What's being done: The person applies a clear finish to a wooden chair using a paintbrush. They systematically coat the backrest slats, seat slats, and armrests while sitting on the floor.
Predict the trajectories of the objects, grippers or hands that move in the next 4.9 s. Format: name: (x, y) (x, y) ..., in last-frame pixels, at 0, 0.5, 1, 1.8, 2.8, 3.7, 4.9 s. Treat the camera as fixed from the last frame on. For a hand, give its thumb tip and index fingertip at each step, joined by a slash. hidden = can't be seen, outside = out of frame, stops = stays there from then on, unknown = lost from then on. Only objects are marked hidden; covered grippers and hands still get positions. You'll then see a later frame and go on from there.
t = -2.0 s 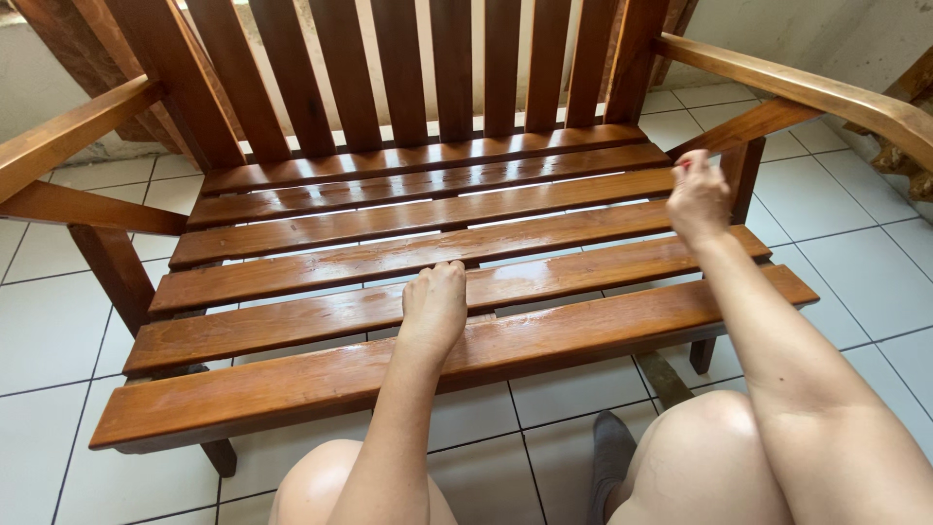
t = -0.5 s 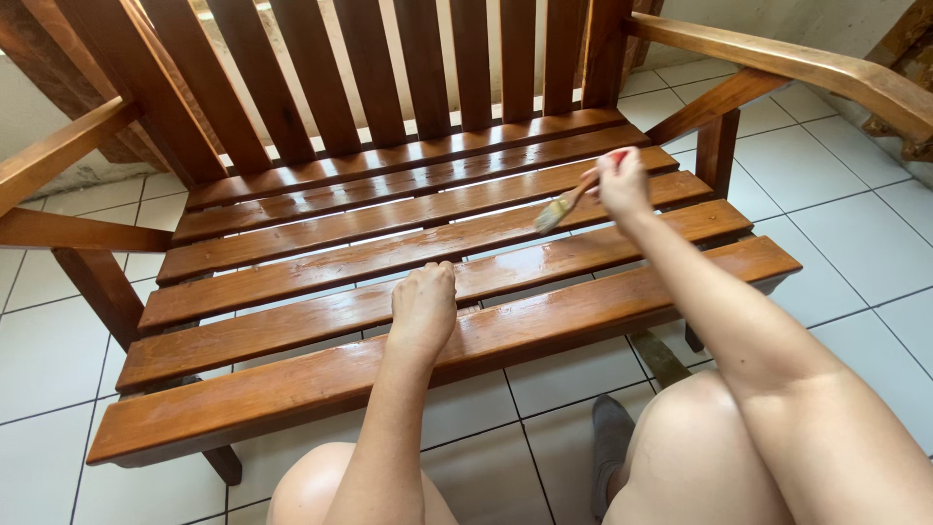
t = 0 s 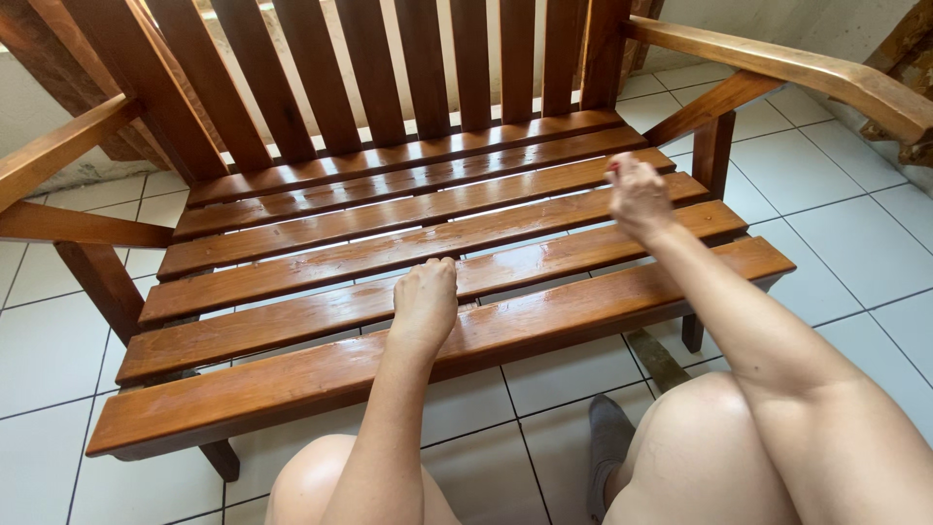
wooden paintbrush with red tip: (614, 175) (614, 168) (464, 205) (443, 220) (229, 305) outside outside
left hand: (437, 282)/(445, 281) (433, 288)/(441, 287) (394, 311)/(400, 312) (333, 328)/(340, 325) (122, 360)/(114, 349) outside outside
right hand: (614, 170)/(616, 170) (624, 141)/(629, 142) (478, 176)/(481, 178) (439, 213)/(449, 222) (227, 305)/(237, 300) outside outside

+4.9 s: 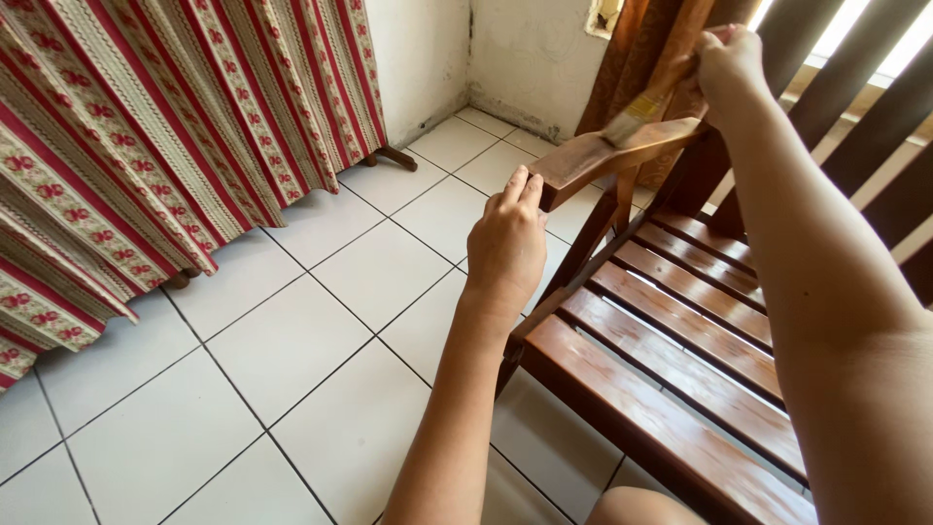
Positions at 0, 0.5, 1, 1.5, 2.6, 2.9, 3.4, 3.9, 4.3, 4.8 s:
wooden paintbrush with red tip: (663, 88) (650, 80) (670, 78) (603, 82) (515, 146) (515, 148) (531, 154) (529, 157) (505, 164) (542, 151)
left hand: (543, 215)/(534, 176) (525, 207)/(514, 174) (523, 203)/(513, 171) (525, 211)/(512, 172) (481, 207)/(469, 201) (474, 205)/(462, 207) (479, 206)/(467, 193) (481, 206)/(469, 193) (482, 206)/(471, 195) (480, 205)/(467, 202)
right hand: (706, 37)/(699, 42) (692, 35)/(690, 36) (713, 32)/(714, 25) (643, 4)/(635, 15) (509, 88)/(503, 72) (511, 93)/(504, 80) (532, 100)/(526, 89) (541, 103)/(532, 96) (513, 121)/(503, 110) (558, 99)/(557, 95)

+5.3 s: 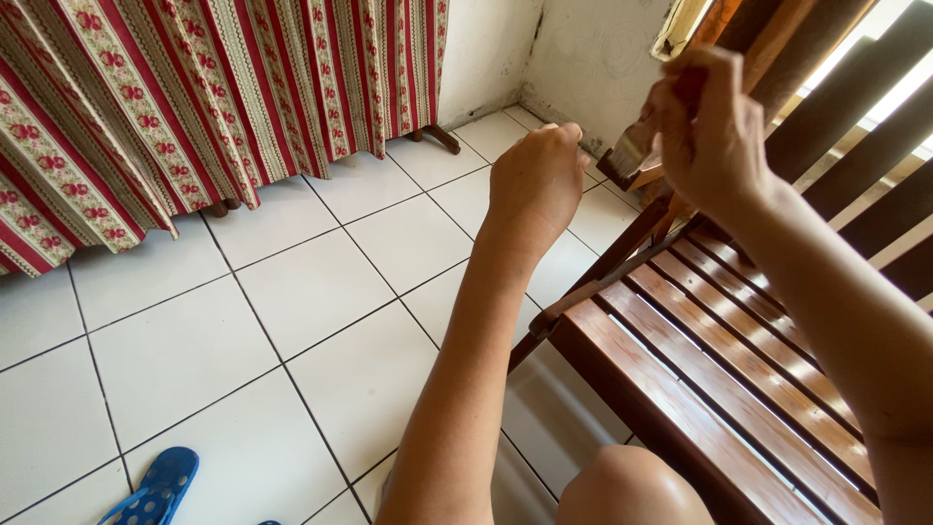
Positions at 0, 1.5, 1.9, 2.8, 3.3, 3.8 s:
wooden paintbrush with red tip: (650, 124) (689, 150) (684, 157) (668, 156) (736, 175) (771, 176)
left hand: (586, 157)/(572, 157) (636, 175)/(622, 171) (631, 160)/(619, 154) (597, 160)/(602, 150) (598, 175)/(602, 161) (610, 173)/(613, 157)
right hand: (682, 81)/(684, 77) (707, 122)/(730, 108) (701, 137)/(720, 123) (696, 146)/(705, 134) (792, 166)/(801, 164) (842, 178)/(836, 174)

